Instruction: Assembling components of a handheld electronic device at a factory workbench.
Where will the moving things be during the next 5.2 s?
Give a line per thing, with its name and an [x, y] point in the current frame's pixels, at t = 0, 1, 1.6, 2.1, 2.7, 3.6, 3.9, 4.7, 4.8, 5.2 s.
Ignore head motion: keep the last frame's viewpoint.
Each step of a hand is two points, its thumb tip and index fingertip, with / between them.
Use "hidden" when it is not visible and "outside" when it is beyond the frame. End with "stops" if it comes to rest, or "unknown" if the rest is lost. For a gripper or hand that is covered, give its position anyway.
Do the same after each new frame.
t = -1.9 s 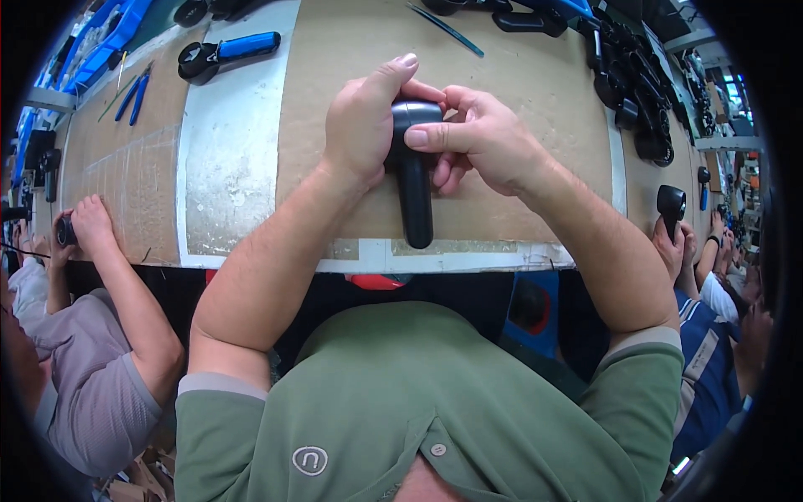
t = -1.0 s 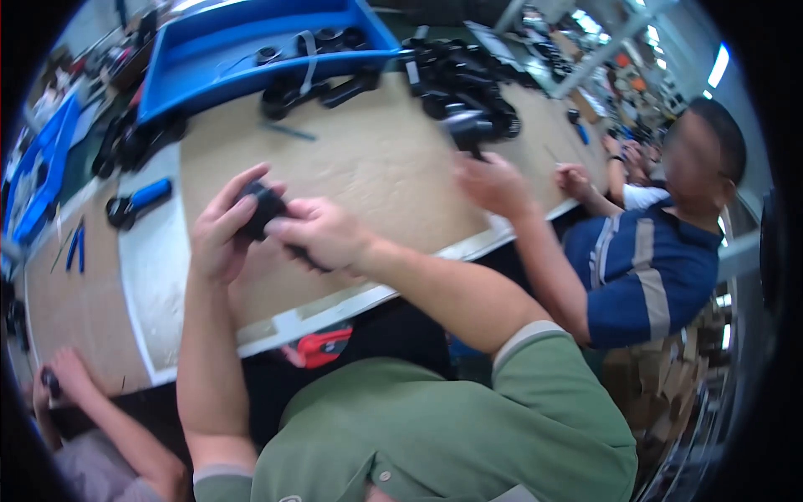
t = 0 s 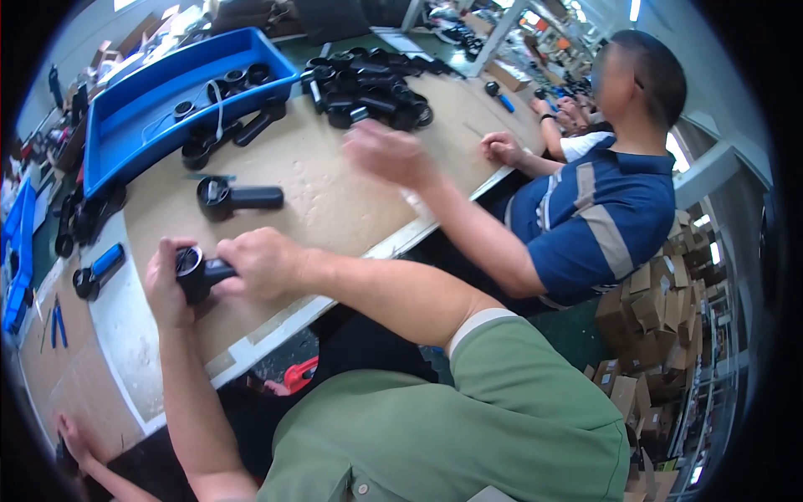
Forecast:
black handheld fan: [201, 272] [174, 228] [175, 231] [176, 231] [177, 233] [176, 233] [175, 234] stops
left hand: [164, 238]/[191, 244] [120, 207]/[147, 194] [123, 205]/[150, 191] [122, 205]/[151, 191] [123, 204]/[150, 191] [121, 205]/[150, 190] [120, 206]/[150, 190] [123, 204]/[155, 190] [124, 202]/[157, 190] [115, 208]/[150, 193]
right hand: [221, 283]/[234, 260] [176, 231]/[171, 240] [177, 233]/[173, 239] [180, 235]/[176, 238] [181, 236]/[174, 241] [182, 236]/[173, 238] [184, 238]/[173, 241] [183, 241]/[174, 243] [184, 241]/[175, 242] [176, 247]/[169, 248]

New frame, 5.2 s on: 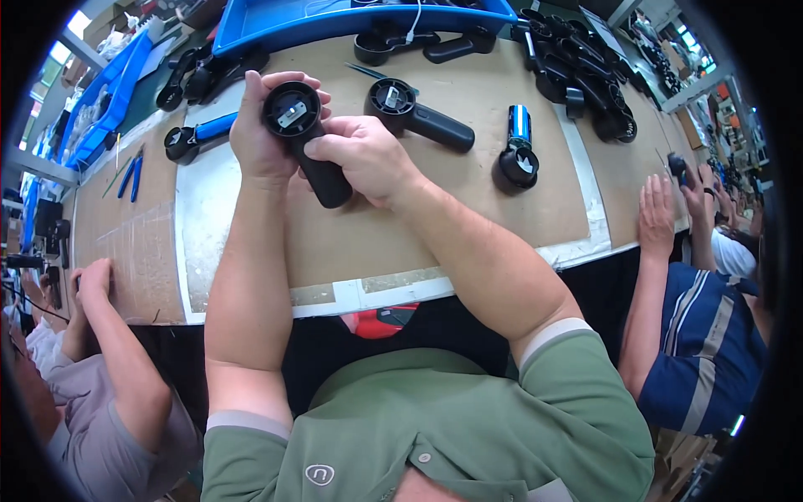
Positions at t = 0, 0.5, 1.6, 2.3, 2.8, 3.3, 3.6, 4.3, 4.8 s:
black handheld fan: [306, 138] [297, 142] [301, 144] [333, 121] [322, 109] [347, 136] [337, 96] [313, 143] [310, 150]
left hand: [234, 79]/[288, 75] [234, 80]/[291, 75] [230, 83]/[294, 76] [194, 111]/[221, 94] unknown
right hand: [303, 148]/[292, 143] [303, 152]/[292, 145] [303, 156]/[293, 147] [332, 126]/[323, 125] [330, 118]/[321, 115] [352, 147]/[333, 136] [348, 109]/[329, 97] [324, 145]/[308, 150] [314, 157]/[299, 151]

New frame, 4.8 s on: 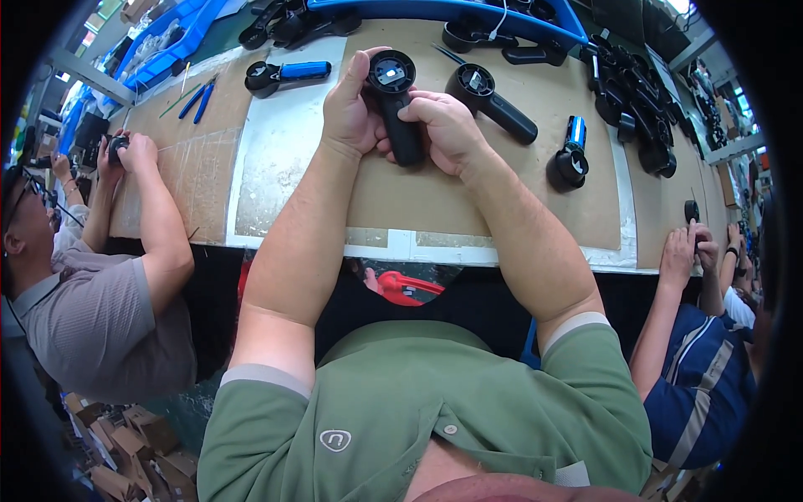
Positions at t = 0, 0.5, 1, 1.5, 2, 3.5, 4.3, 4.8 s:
right hand: [402, 109]/[385, 102] [395, 111]/[383, 104] [394, 112]/[383, 104] [393, 112]/[383, 104] [394, 110]/[384, 104] [407, 109]/[397, 110] [404, 111]/[396, 117] [405, 112]/[396, 116]

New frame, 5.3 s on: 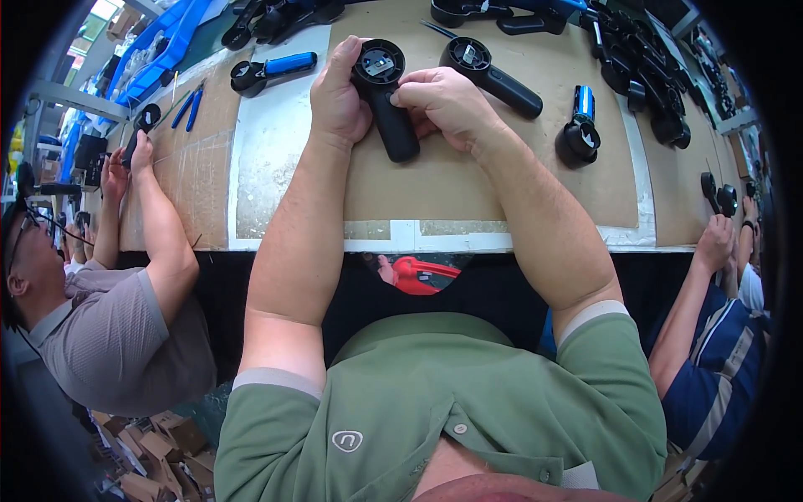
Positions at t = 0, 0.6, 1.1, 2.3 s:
black handheld fan: [386, 95] [385, 95] [378, 93] [352, 47]

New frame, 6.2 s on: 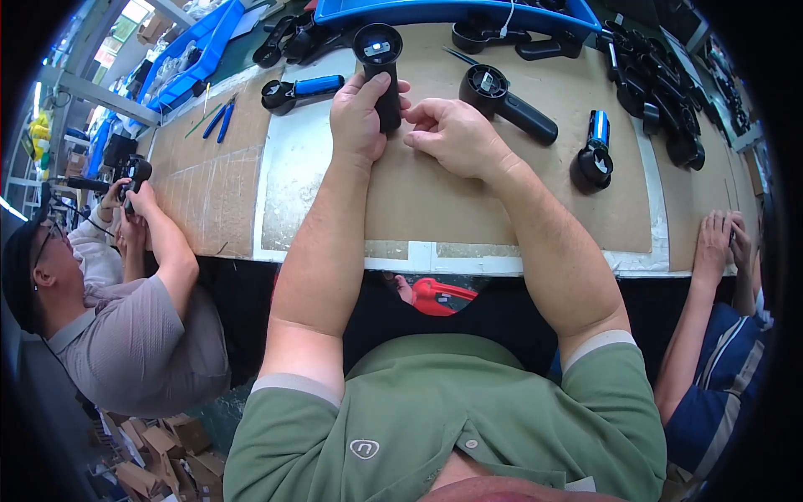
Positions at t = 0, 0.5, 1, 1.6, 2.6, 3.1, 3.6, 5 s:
black handheld fan: hidden hidden hidden [384, 76] [434, 68] [433, 74] [442, 76] [462, 82]

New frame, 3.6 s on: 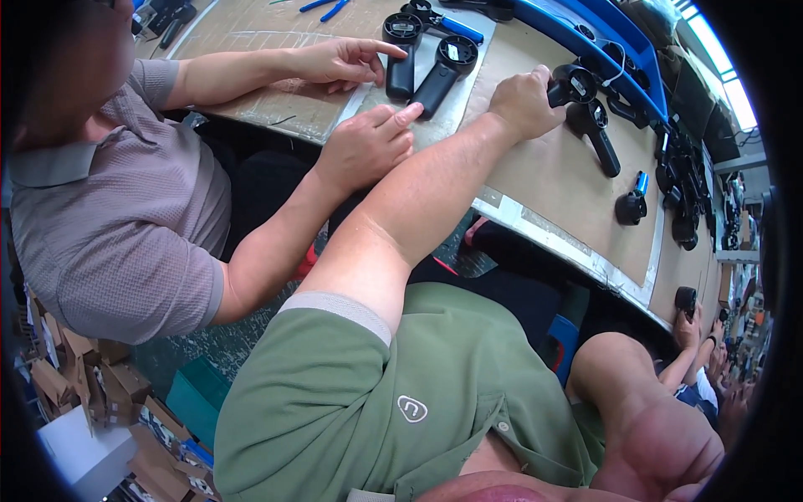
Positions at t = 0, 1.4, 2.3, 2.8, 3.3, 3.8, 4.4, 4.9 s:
black handheld fan: [563, 89] [578, 103] [444, 259] [453, 252] [399, 173] [404, 93] [435, 75] [478, 119]
black handheld fan: [445, 72] [445, 72] [445, 72] [468, 75] [498, 77] [518, 81] stops
left hand: [557, 106]/[543, 91] [556, 118]/[555, 109] [439, 269]/[434, 250] [437, 266]/[438, 242] [431, 197]/[425, 178] [439, 122]/[425, 94] [458, 109]/[460, 85] [452, 126]/[463, 108]

